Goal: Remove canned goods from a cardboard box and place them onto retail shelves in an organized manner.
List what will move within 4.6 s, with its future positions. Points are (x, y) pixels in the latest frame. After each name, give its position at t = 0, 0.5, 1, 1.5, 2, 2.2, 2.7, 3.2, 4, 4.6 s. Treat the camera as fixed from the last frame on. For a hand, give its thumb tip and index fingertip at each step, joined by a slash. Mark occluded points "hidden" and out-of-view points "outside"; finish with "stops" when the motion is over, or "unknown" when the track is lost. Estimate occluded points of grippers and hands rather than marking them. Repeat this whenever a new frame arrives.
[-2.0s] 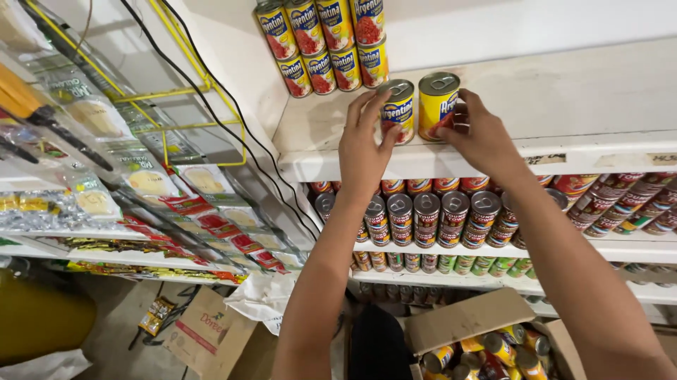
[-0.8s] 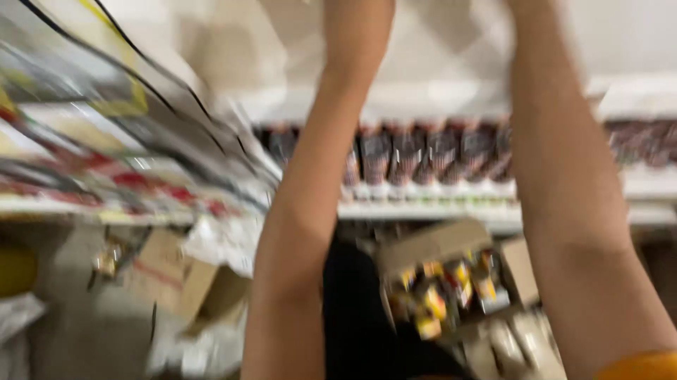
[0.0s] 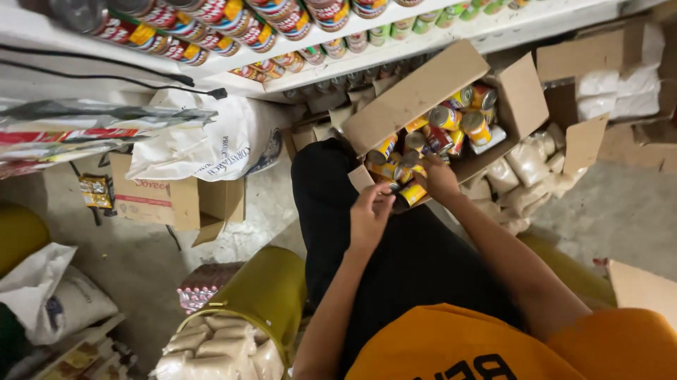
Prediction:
yellow Argentina corned beef can: (413, 193) (413, 193) (413, 193) (413, 193) (394, 204) (390, 212) (370, 208) (364, 197) (356, 186) (332, 91)
yellow Argentina corned beef can: hidden hidden hidden hidden (463, 165) (463, 165) (448, 167) (511, 168) (448, 154) (445, 83)
left hand: (391, 195)/(386, 183) (389, 206)/(389, 196) (405, 210)/(406, 199) (408, 210)/(410, 199) (419, 222)/(409, 188) (419, 225)/(402, 196) (393, 211)/(380, 194) (366, 193)/(378, 186) (353, 189)/(372, 184) (305, 140)/(323, 101)
right hand: (415, 172)/(415, 160) (414, 156)/(413, 146) (425, 178)/(443, 155) (431, 179)/(443, 166) (410, 205)/(408, 204) (423, 202)/(413, 198) (437, 173)/(449, 156) (535, 154)/(499, 133) (470, 139)/(439, 136) (443, 96)/(439, 49)

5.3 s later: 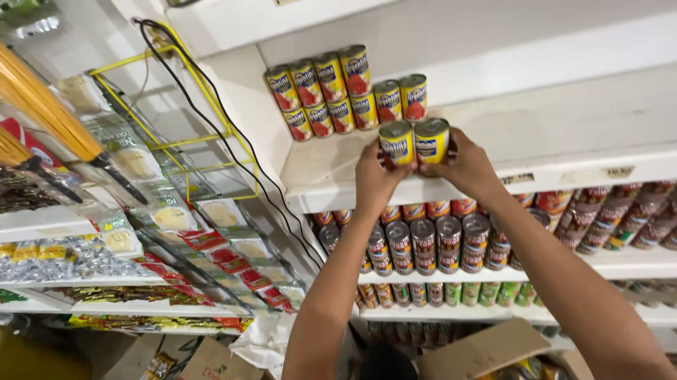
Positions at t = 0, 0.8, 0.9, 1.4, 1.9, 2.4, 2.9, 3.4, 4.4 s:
yellow Argentina corned beef can: (397, 145) (379, 77) (377, 74) (377, 75) (376, 75) (376, 77) (375, 77) (375, 71) hidden
yellow Argentina corned beef can: (432, 142) (408, 78) (406, 72) (402, 71) (400, 69) (399, 71) (399, 70) (400, 66) hidden
left hand: (414, 164)/(387, 137) (386, 89)/(368, 65) (386, 84)/(366, 61) (379, 90)/(368, 58) (376, 98)/(372, 53) (373, 68)/(371, 59) (373, 62)/(367, 60) (375, 64)/(367, 47) outside/(443, 375)
right hand: (422, 170)/(442, 132) (407, 100)/(417, 74) (403, 94)/(416, 70) (405, 88)/(416, 64) (399, 98)/(415, 69) (399, 100)/(415, 71) (399, 101)/(413, 72) (400, 96)/(418, 66) outside

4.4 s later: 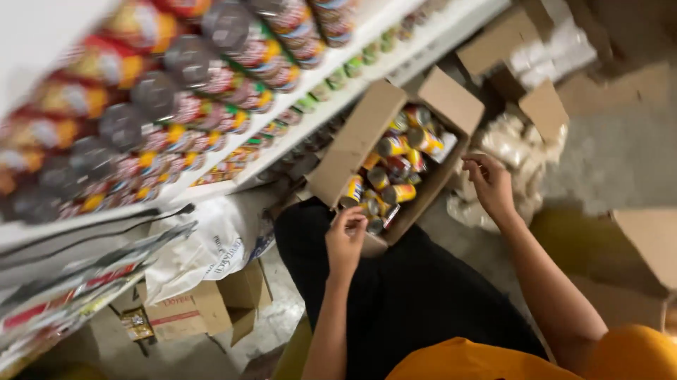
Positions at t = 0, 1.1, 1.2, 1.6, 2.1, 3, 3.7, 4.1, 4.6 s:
yellow Argentina corned beef can: hidden (428, 98) (428, 98) (428, 108) (410, 198) (393, 227) (222, 266) outside outside
yellow Argentina corned beef can: hidden hidden hidden hidden (450, 133) (444, 161) (267, 133) outside outside
left hand: (364, 219)/(358, 207) (422, 217)/(420, 203) (423, 218)/(421, 204) (423, 215)/(418, 195) (422, 211)/(403, 190) (390, 227)/(395, 219) (228, 278)/(211, 241) outside outside
right hand: (466, 164)/(461, 159) (446, 137)/(446, 118) (432, 120)/(443, 101) (420, 122)/(442, 101) (435, 174)/(439, 164) (451, 153)/(432, 155) (288, 179)/(264, 132) outside outside

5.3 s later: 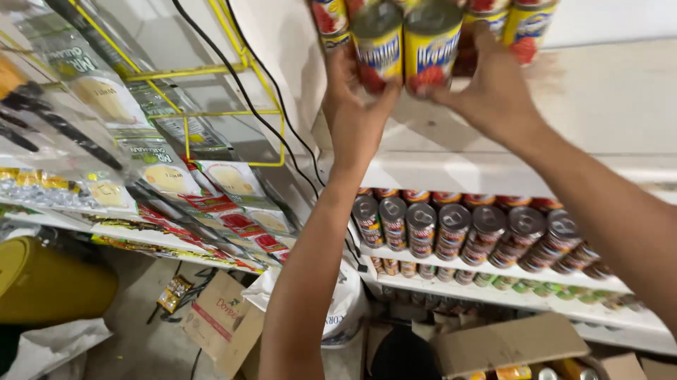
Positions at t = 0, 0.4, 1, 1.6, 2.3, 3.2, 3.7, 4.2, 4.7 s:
yellow Argentina corned beef can: (379, 47) outside outside outside outside outside outside hidden hidden
yellow Argentina corned beef can: (432, 47) outside outside outside outside outside outside hidden hidden
left hand: (398, 78)/(350, 42) outside outside outside outside outside outside (359, 2)/outside (447, 302)/(439, 282)

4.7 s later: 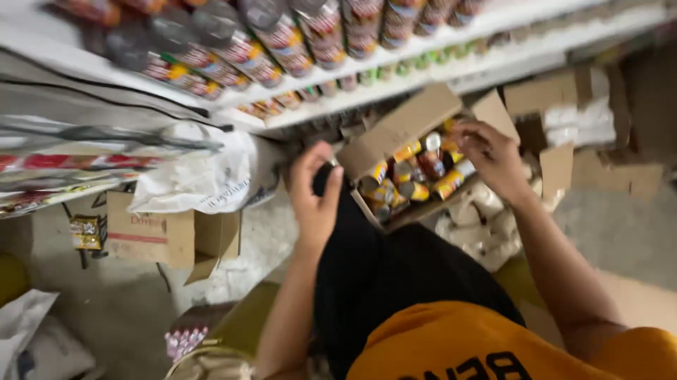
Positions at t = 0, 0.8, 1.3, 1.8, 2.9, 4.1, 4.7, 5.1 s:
yellow-orange labeled can: (449, 184) (449, 184) (459, 185) (440, 196) (380, 241) (371, 237) stops
yellow-orange labeled can: hidden (428, 190) (428, 190) (428, 190) (477, 182) (533, 143) stops
yellow-orange labeled can: hidden (387, 173) (387, 173) (387, 173) (387, 173) (437, 166) (489, 182) (521, 170)
left hand: (336, 168)/(321, 150) (410, 239)/(407, 228) (407, 244)/(405, 235) (412, 245)/(404, 231) (380, 219)/(399, 224) (384, 224)/(379, 218) (390, 226)/(382, 221) (391, 226)/(383, 221)
right hand: (459, 143)/(456, 131) (396, 193)/(395, 185) (440, 192)/(451, 177) (446, 197)/(468, 175) (455, 195)/(453, 187) (427, 185)/(421, 175) (457, 202)/(467, 196) (398, 199)/(408, 181)

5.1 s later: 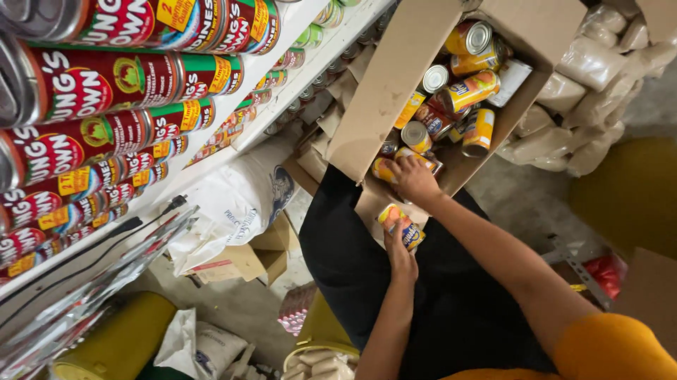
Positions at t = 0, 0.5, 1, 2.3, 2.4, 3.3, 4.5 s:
yellow-orange labeled can: (401, 227) (399, 229) (397, 226) (396, 226) (393, 225) (382, 226) (394, 215)
yellow-orange labeled can: (387, 170) (460, 87) (480, 45) stops
yellow labeled can: (419, 160) (419, 160) (419, 160) (443, 71) (438, 62) stops
small orange labeled can: hidden hidden hidden (382, 165) (382, 165) (403, 186) (412, 187)
left hand: (399, 220)/(393, 213) (398, 221)/(393, 214) (396, 222)/(389, 214) (393, 223)/(386, 217) (391, 223)/(384, 217) (382, 223)/(376, 216) (400, 221)/(383, 216)
right hand: (392, 186)/(392, 161) (465, 126)/(472, 108) (405, 192)/(393, 181) (445, 101)/(466, 82) (426, 136)/(427, 122) (418, 208)/(409, 195) (414, 187)/(421, 163)

